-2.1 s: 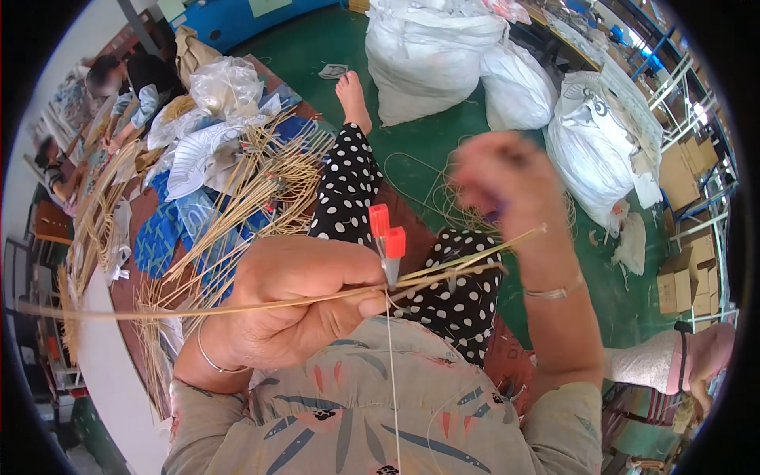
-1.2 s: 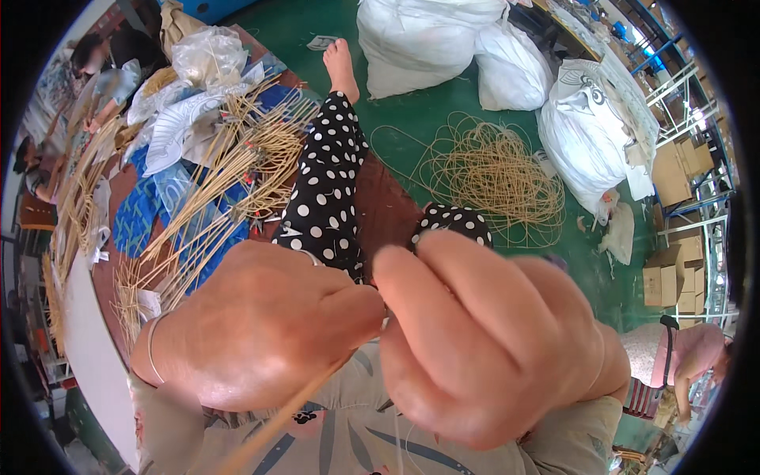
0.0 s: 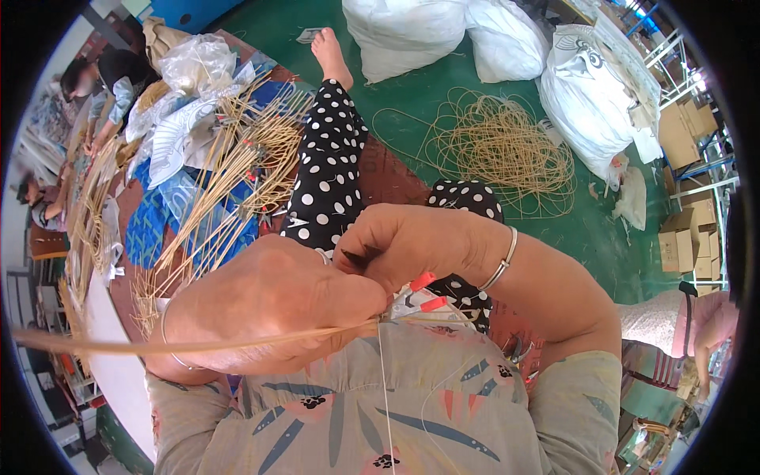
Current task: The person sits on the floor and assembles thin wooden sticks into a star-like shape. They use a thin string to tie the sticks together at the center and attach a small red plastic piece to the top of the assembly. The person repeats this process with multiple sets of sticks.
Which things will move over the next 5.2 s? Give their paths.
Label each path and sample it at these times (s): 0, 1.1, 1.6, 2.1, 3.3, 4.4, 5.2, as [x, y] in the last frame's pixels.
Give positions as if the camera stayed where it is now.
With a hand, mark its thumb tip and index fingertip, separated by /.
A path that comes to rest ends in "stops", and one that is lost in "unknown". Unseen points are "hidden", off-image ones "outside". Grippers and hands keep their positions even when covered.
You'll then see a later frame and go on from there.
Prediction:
bent bamboo stick frame: [362, 324] [418, 331] [369, 167] [390, 349] [347, 177] [370, 183] [380, 181]
metal clip with red handles: [413, 297] [386, 363] [346, 146] [357, 381] [297, 149] [322, 156] [339, 151]
metal clip with red handles: hidden [494, 198] [493, 201] [493, 203] [431, 106] [440, 108] [435, 110]
purple-handled thread snips: [359, 258] [523, 432] [410, 203] hidden [428, 250] [413, 199] [420, 198]
thin white string: [386, 392] [474, 408] [393, 314] [464, 403] [377, 312] [397, 325] [406, 332]
left hand: [351, 336]/[356, 320] [378, 349]/[372, 345] [354, 191]/[350, 186] [362, 351]/[351, 348] [355, 219]/[341, 199] [377, 230]/[358, 188] [380, 228]/[360, 181]
right hand: [360, 300]/[351, 298] [411, 411]/[422, 376] [367, 203]/[378, 207] [436, 474]/[441, 424] [402, 275]/[401, 236] [376, 219]/[415, 176] [385, 216]/[417, 177]

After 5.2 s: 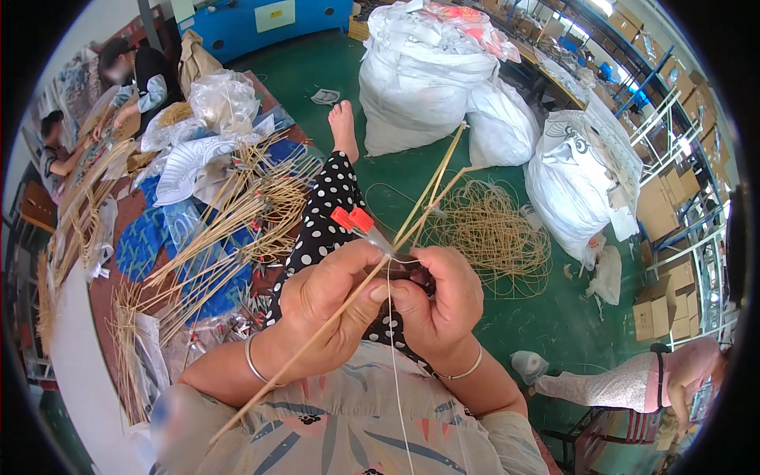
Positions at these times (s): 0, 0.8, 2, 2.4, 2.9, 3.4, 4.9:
bent bamboo stick frame: [388, 256] [355, 239] [340, 246] [305, 258] [263, 254] [268, 261] [354, 326]
metal clip with red handles: [362, 229] [331, 207] [283, 205] [256, 220] [210, 223] [214, 235] [276, 276]
metal clip with red handles: [435, 210] [421, 211] [393, 265] [361, 274] [319, 265] [313, 269] hidden
purple-handled thread snips: [414, 272] [439, 274] hidden [389, 285] [367, 288] [346, 292] [428, 259]
left hand: [383, 290]/[374, 254] [353, 265]/[354, 245] [359, 256]/[372, 255] [328, 269]/[334, 266] [283, 253]/[293, 261] [278, 262]/[285, 267] [372, 345]/[372, 345]
right hand: [387, 282]/[415, 257] [412, 284]/[430, 257] [384, 277]/[389, 259] [368, 285]/[360, 264] [317, 284]/[320, 265] [314, 284]/[313, 268] [380, 293]/[372, 285]

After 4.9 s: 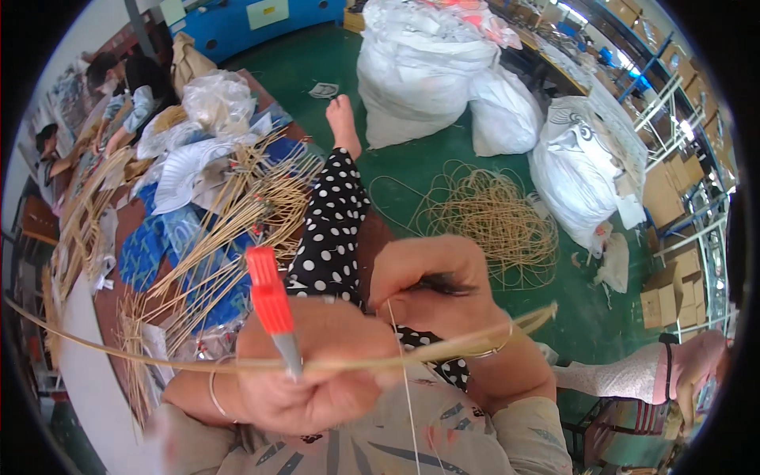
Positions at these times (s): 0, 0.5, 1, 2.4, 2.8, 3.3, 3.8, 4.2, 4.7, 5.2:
bent bamboo stick frame: [362, 362] [356, 353] [364, 381] [263, 376] [145, 254] [358, 241] [383, 405] [350, 253] [365, 421] [344, 271]
metal clip with red handles: [274, 311] [232, 353] [298, 351] [95, 343] [31, 339] [285, 229] [228, 438] [282, 252] [199, 454] [284, 268]
purple-handled thread snips: [442, 284] [493, 390] [490, 411] [483, 389] [486, 368] [490, 331] [469, 399] [414, 271] [409, 276] [405, 282]
thin white string: [408, 398] [400, 406] [406, 411] [313, 428] [362, 360] [422, 265] [411, 422] [376, 361] [430, 427] [377, 366]
left hand: [382, 383]/[382, 379] [376, 343]/[375, 319] [394, 367]/[391, 351] [267, 413]/[263, 361] [95, 346]/[144, 336] [372, 262]/[380, 259] [398, 376]/[402, 342] [364, 257]/[367, 247] [382, 399]/[385, 380] [370, 283]/[370, 270]
right hand: [389, 324]/[380, 312] [394, 371]/[398, 357] [438, 399]/[431, 346] [501, 424]/[441, 433] outside [469, 375]/[435, 361] [394, 373]/[410, 351] [371, 274]/[379, 274] [409, 444]/[419, 438] [377, 276]/[382, 272]

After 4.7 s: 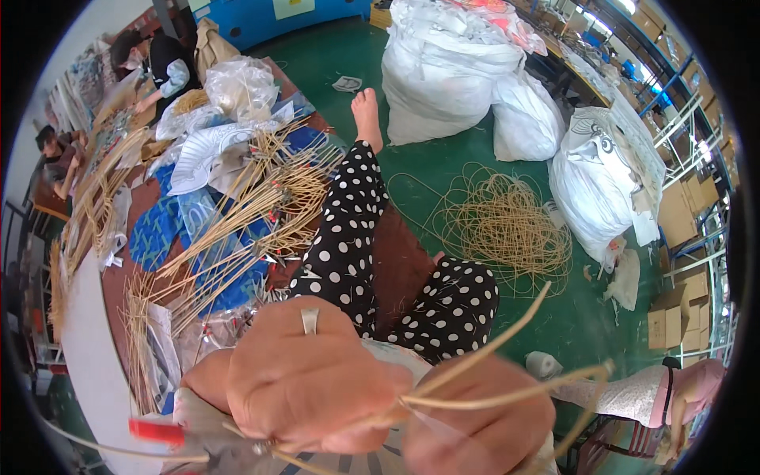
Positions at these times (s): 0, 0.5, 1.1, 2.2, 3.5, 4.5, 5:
bent bamboo stick frame: [374, 418] [360, 261] [358, 267] [375, 268] hidden hidden hidden
metal clip with red handles: [196, 443] [298, 255] [275, 230] [323, 232] hidden hidden hidden
purple-handled thread snips: [426, 271] [421, 276] [437, 290] [502, 307] [312, 284] [343, 300] [350, 299]
thin white string: [433, 427] [381, 360] [375, 372] hidden [373, 421] stops
left hand: [393, 395]/[399, 375] [385, 275]/[386, 262] [394, 308]/[397, 252] [392, 277]/[400, 279] [93, 320]/[101, 322] [229, 240]/[226, 244] [214, 243]/[211, 247]
right hand: [417, 444]/[430, 438] [393, 269]/[399, 265] [411, 297]/[442, 266] [424, 282]/[462, 215] [306, 299]/[306, 285] [335, 309]/[339, 300] [342, 309]/[344, 298]

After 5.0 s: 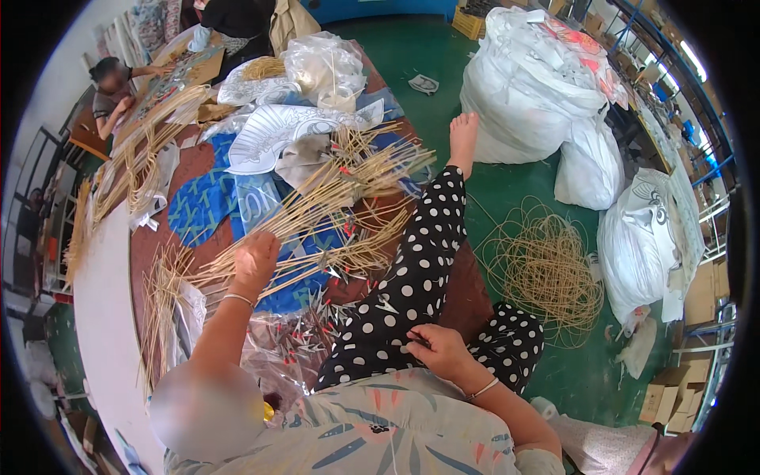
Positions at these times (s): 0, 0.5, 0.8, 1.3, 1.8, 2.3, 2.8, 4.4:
bent bamboo stick frame: hidden hidden [335, 181] [405, 155] [531, 322] [555, 391] [545, 409] [497, 424]
gray metal clip: hidden hidden hidden [408, 168] [507, 304] [550, 387] [545, 408] [521, 418]
purple-handled thread snips: [419, 340] [421, 338] [421, 336] [441, 331] [580, 355] [593, 399] [590, 407] [540, 410]
left hand: [278, 241]/[274, 244] [330, 201]/[324, 202] [334, 208]/[330, 207] [369, 181]/[367, 177] [458, 318]/[464, 317] [527, 438]/[526, 397] [532, 436]/[532, 432] [502, 427]/[509, 425]
right hand: [409, 349]/[412, 336] [412, 345]/[413, 335] [412, 343]/[413, 336] [430, 334]/[429, 326] [576, 350]/[572, 322] [603, 389]/[595, 366] [596, 404]/[587, 375] [521, 426]/[536, 405]

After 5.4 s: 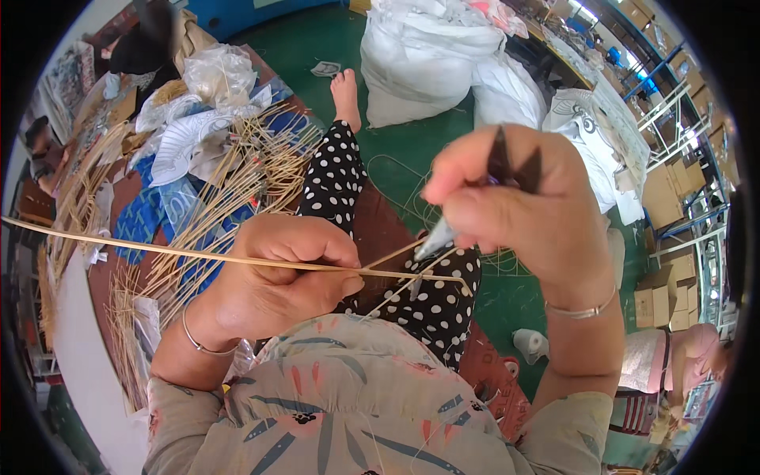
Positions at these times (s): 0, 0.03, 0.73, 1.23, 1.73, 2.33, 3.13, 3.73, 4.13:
bent bamboo stick frame: [362, 272] [362, 269] [312, 233] [349, 309] [306, 281] [369, 329] [385, 266] [369, 276] [344, 226]
purple-handled thread snips: [508, 172] [515, 180] [586, 186] [641, 194] [404, 309] [400, 281] [482, 331] [417, 305] [420, 354]
thin white string: [378, 451] [378, 451] [373, 419] [369, 392] [337, 381] [374, 407] [382, 383] [387, 364] [368, 349]
left hand: [353, 282]/[345, 281] [350, 277]/[341, 277] [297, 237]/[295, 245] [322, 312]/[327, 313] [304, 289]/[302, 274] [356, 330]/[369, 326] [367, 281]/[368, 256] [358, 295]/[362, 272] [337, 236]/[331, 231]
right hand: [440, 208]/[435, 193] [445, 223]/[440, 204] outside [547, 186]/[534, 137] [340, 321]/[337, 309] [383, 321]/[382, 316] [485, 384]/[445, 386] [368, 284]/[363, 274] [341, 346]/[357, 322]

